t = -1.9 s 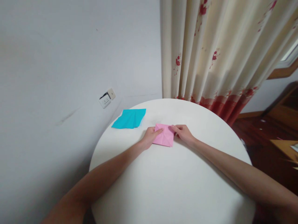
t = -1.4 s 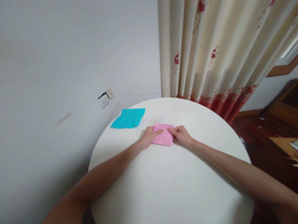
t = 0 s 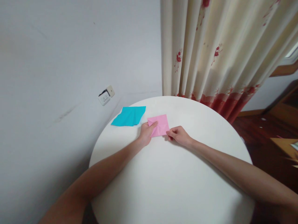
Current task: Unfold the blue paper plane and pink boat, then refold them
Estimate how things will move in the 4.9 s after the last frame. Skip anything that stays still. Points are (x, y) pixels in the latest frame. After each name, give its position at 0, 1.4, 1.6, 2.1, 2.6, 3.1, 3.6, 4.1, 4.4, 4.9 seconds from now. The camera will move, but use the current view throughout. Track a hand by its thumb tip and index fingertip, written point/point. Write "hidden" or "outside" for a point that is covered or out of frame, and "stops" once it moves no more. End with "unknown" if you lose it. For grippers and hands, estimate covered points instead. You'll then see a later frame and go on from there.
pink origami paper: (159, 125) (168, 122) (169, 121) (168, 122) (167, 126) (165, 130) (168, 135) (165, 134) (162, 134) (169, 136)
left hand: (159, 122)/(158, 121) (166, 128)/(166, 129) (163, 124)/(162, 126) (164, 125)/(163, 122) (165, 127)/(163, 121) (164, 130)/(164, 127) (167, 136)/(170, 128) (165, 135)/(167, 127) (155, 126)/(157, 120) (168, 141)/(173, 132)
right hand: (165, 131)/(170, 140) (169, 128)/(171, 134) (169, 127)/(171, 133) (168, 128)/(170, 132) (174, 122)/(175, 122) (171, 129)/(172, 130) (173, 130)/(172, 124) (166, 138)/(166, 128) (167, 139)/(166, 129) (174, 130)/(174, 122)

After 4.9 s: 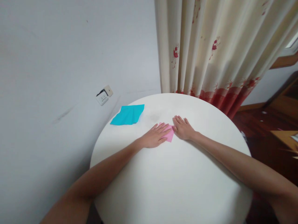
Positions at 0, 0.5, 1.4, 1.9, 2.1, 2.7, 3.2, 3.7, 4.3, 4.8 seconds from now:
pink origami paper: (168, 133) (165, 132) (165, 131) (162, 131) (160, 130) (167, 132) (167, 131) (167, 132) (163, 130) (163, 133)
left hand: (167, 138)/(172, 129) (164, 134)/(168, 126) (165, 134)/(167, 124) (158, 128)/(157, 121) (152, 123)/(153, 116) (165, 136)/(168, 126) (166, 136)/(169, 126) (166, 136)/(169, 127) (162, 131)/(162, 121) (164, 136)/(169, 126)
right hand: (173, 127)/(173, 119) (169, 131)/(168, 122) (166, 134)/(165, 124) (166, 134)/(166, 125) (166, 134)/(166, 124) (172, 128)/(172, 120) (168, 127)/(171, 116) (173, 124)/(172, 117) (167, 133)/(166, 124) (166, 136)/(164, 125)

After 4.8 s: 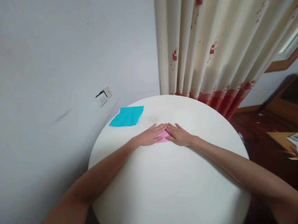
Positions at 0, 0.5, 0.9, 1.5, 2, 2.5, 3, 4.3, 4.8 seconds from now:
left hand: (163, 138)/(168, 127) (163, 135)/(166, 128) (162, 133)/(166, 128) (163, 135)/(163, 127) (160, 133)/(165, 126) (161, 135)/(164, 126) (161, 136)/(163, 125) (159, 142)/(163, 133) (158, 136)/(161, 135)
right hand: (166, 138)/(163, 127) (169, 131)/(167, 124) (169, 134)/(160, 131) (167, 134)/(161, 130) (171, 136)/(162, 134) (166, 136)/(161, 131) (166, 136)/(161, 130) (166, 135)/(161, 129) (166, 137)/(163, 131)

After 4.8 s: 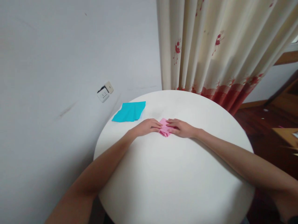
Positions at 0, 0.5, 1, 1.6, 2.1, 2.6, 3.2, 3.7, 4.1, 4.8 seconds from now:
left hand: (161, 131)/(163, 130) (160, 127)/(163, 128) (162, 124)/(162, 124) (162, 124)/(166, 123) (161, 128)/(161, 118) (166, 135)/(168, 121) (166, 133)/(168, 121) (166, 133)/(166, 121) (165, 123)/(162, 126) (162, 125)/(159, 128)
right hand: (169, 132)/(165, 126) (170, 126)/(167, 127) (170, 124)/(169, 124) (168, 128)/(164, 127) (168, 129)/(164, 125) (167, 135)/(165, 122) (170, 126)/(170, 117) (169, 131)/(167, 124) (170, 122)/(170, 123) (173, 123)/(175, 117)

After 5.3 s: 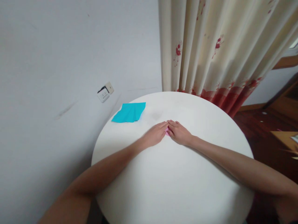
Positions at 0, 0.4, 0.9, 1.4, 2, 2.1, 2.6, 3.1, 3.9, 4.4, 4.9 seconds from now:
pink origami paper: (167, 131) (168, 130) (168, 129) (169, 130) (168, 131) (168, 132) (166, 128) (166, 128) (171, 128) (172, 120) (174, 120)
left hand: (167, 131)/(170, 124) (169, 139)/(170, 125) (169, 140)/(171, 127) unknown
right hand: (168, 131)/(165, 124) (167, 132)/(168, 122) (176, 123)/(178, 116) (174, 123)/(174, 115) (170, 129)/(168, 121) (169, 129)/(168, 121) (167, 133)/(167, 122) (169, 130)/(167, 126) (175, 131)/(174, 127) (172, 123)/(175, 124) (167, 123)/(168, 124)

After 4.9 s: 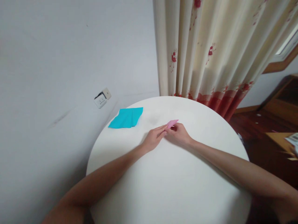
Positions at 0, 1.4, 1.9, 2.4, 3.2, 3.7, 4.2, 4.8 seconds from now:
pink origami paper: (171, 125) (169, 127) (168, 126) (163, 131) (164, 135) (165, 132) (163, 126) (165, 130)
left hand: (167, 132)/(170, 125) (166, 132)/(169, 124) (163, 133)/(166, 123) (162, 130)/(165, 128) (160, 132)/(167, 125) (160, 130)/(165, 126) (159, 129)/(162, 123) (160, 129)/(161, 116)
right hand: (165, 129)/(166, 130) (169, 131)/(166, 130) (164, 130)/(165, 132) (168, 132)/(167, 134) (167, 135)/(167, 138) (169, 132)/(172, 132) (167, 128)/(166, 120) (169, 126)/(169, 119)

